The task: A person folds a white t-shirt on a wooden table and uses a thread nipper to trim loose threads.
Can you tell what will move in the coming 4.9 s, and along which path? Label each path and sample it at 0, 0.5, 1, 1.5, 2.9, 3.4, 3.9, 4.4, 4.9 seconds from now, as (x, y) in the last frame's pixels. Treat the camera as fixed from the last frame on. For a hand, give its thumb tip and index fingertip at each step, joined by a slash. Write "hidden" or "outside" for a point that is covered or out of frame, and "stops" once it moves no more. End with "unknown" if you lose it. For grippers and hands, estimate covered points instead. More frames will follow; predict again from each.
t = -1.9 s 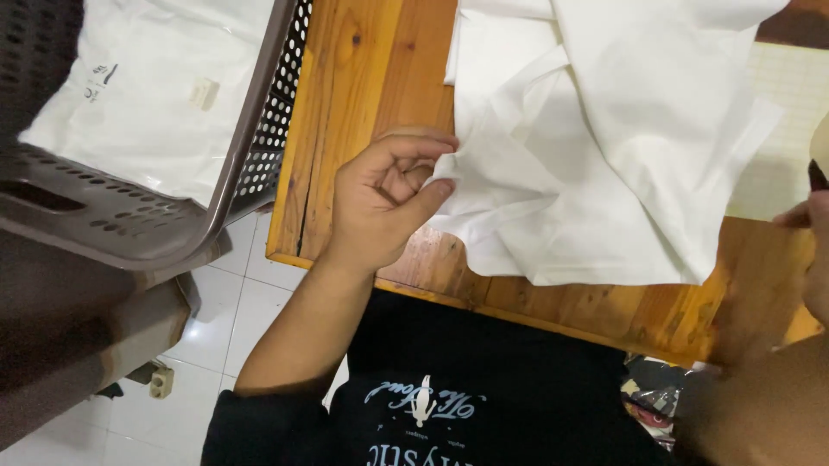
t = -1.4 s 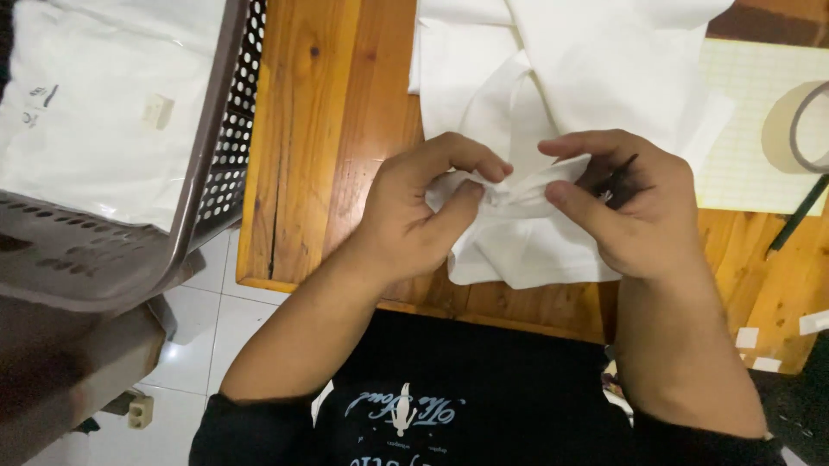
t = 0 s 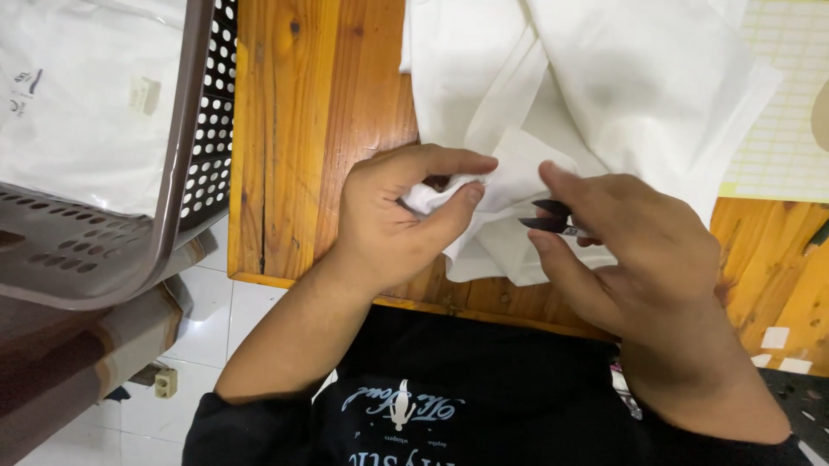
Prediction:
white t-shirt: (576, 110) (576, 116) (571, 118) (570, 119) (574, 123) (571, 118) (569, 125) stops
black thread nipper: (560, 221) (528, 210) (519, 207) (516, 207) (572, 207) (614, 189) (584, 196) (582, 220) (584, 222)
left hand: (481, 186)/(489, 165) (479, 184)/(485, 174) (480, 189)/(487, 182) (480, 193)/(485, 178) (480, 191)/(484, 174) (454, 206)/(448, 151) (437, 216)/(430, 161) (454, 230)/(473, 204) (474, 236)/(481, 200)
right hand: (535, 223)/(553, 171) (504, 217)/(528, 198) (498, 212)/(527, 200) (496, 208)/(524, 203) (528, 210)/(566, 179) (548, 180)/(555, 157) (549, 217)/(529, 184) (510, 225)/(511, 219) (517, 222)/(517, 230)

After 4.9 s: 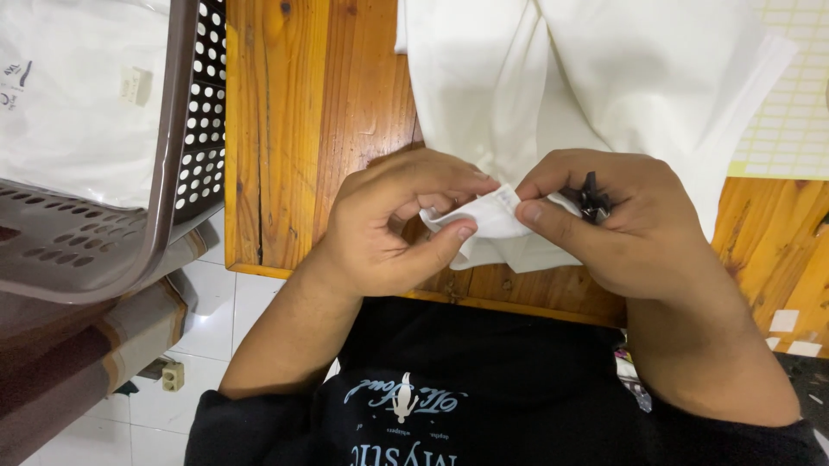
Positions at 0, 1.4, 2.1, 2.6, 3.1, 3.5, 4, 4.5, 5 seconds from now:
white t-shirt: (580, 101) (584, 99) (573, 94) (576, 73) (581, 78) (581, 68) (575, 59) (593, 64) (591, 64)
black thread nipper: (592, 202) (603, 206) (638, 176) (674, 151) (680, 150) (724, 171) (611, 178) (611, 183) (615, 176)
left hand: (478, 218)/(484, 180) (454, 183)/(473, 106) (447, 168)/(445, 147) (457, 172)/(465, 141) (461, 170)/(486, 133) (496, 179)/(483, 170) (486, 179)/(481, 176) (501, 177)/(527, 152) (504, 186)/(511, 168)
right hand: (522, 204)/(522, 212) (522, 193)/(545, 112) (575, 182)/(574, 169) (612, 147)/(605, 141) (616, 138)/(614, 141) (652, 131)/(660, 124) (525, 178)/(519, 146) (528, 200)/(534, 183) (522, 195)/(538, 163)

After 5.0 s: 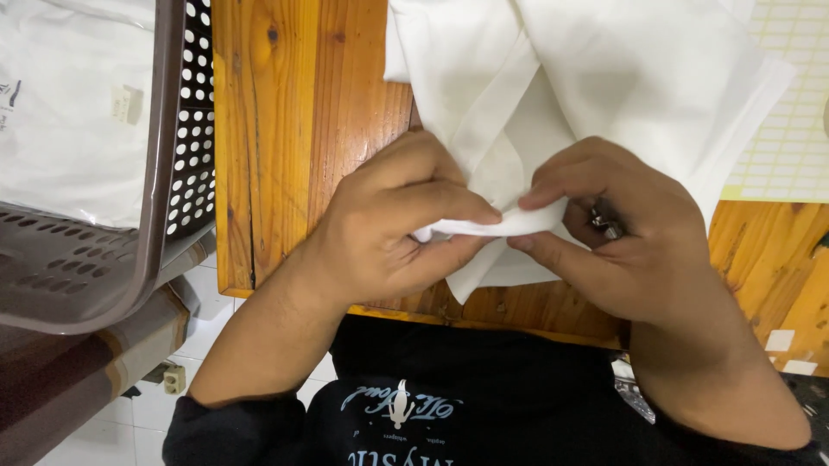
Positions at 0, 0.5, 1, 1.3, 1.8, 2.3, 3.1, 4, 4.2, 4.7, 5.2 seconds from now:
white t-shirt: (576, 110) (574, 115) (568, 118) (557, 120) stops
black thread nipper: (602, 221) (604, 220) (616, 216) (628, 218) (574, 227) (555, 226) (527, 225) stops
left hand: (491, 231)/(496, 214) (506, 236)/(505, 216) (510, 243)/(513, 219) (498, 219)/(498, 205) (495, 223)/(489, 205) (493, 223)/(492, 206) (496, 226)/(494, 213) (494, 229)/(495, 215) (492, 224)/(493, 215) (497, 221)/(492, 203) (496, 226)/(492, 211)
right hand: (510, 235)/(525, 205) (512, 225)/(517, 215) (520, 229)/(544, 198) (647, 231)/(598, 144) (544, 238)/(568, 200) (525, 236)/(552, 203) (513, 234)/(543, 213) (510, 235)/(533, 214) stops

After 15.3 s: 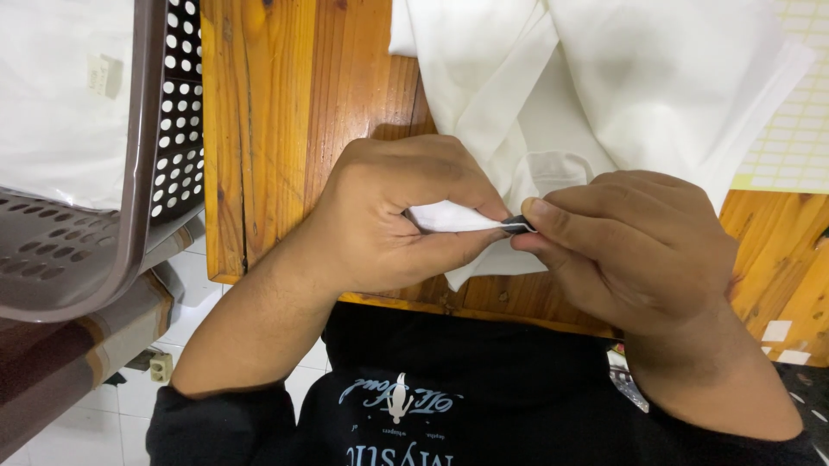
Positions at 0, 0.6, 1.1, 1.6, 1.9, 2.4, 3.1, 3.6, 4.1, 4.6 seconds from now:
black thread nipper: (521, 225) (519, 227) (515, 228) (514, 228) (511, 229) (507, 233) stops
right hand: (516, 234)/(536, 216) (516, 233)/(533, 218) (510, 238)/(533, 220) (508, 235)/(529, 220) (505, 238)/(527, 220) (502, 243)/(522, 222) (504, 241)/(523, 219) (503, 240)/(522, 218) stops

